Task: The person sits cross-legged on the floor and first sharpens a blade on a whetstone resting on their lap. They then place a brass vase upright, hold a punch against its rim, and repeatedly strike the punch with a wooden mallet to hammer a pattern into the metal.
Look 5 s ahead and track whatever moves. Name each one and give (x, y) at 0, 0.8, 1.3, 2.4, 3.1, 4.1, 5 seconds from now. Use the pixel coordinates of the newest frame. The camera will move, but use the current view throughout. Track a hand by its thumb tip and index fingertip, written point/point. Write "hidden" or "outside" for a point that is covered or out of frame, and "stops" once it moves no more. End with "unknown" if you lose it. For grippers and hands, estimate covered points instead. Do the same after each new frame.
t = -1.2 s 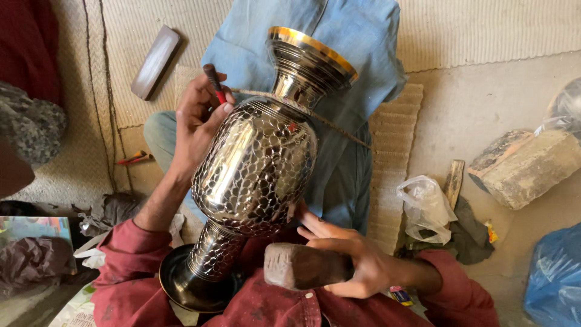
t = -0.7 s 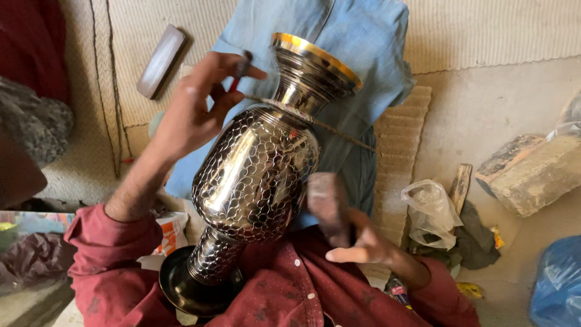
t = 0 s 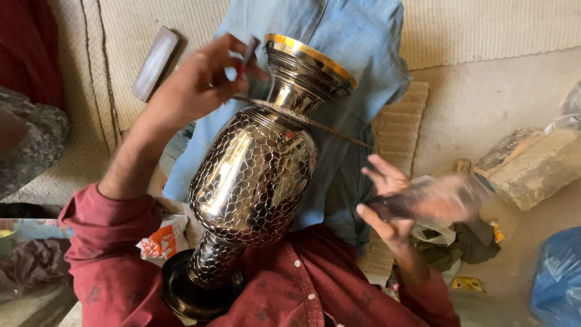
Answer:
metal punch with red band: (245, 60) (326, 80) (327, 80) (349, 101) (318, 80) (334, 78) (343, 108)
dark wooden mallet: (427, 202) (491, 130) (511, 158) (458, 117) (411, 66) (517, 132) (423, 130)
left hand: (250, 82)/(255, 61) (317, 92)/(337, 55) (309, 91)/(336, 55) (303, 104)/(369, 80) (311, 93)/(318, 54) (322, 100)/(346, 49) (327, 115)/(377, 87)
right hand: (362, 204)/(391, 168) (408, 167)/(444, 142) (455, 149)/(501, 129) (453, 152)/(490, 129) (460, 113)/(467, 67) (472, 130)/(513, 112) (423, 154)/(458, 140)

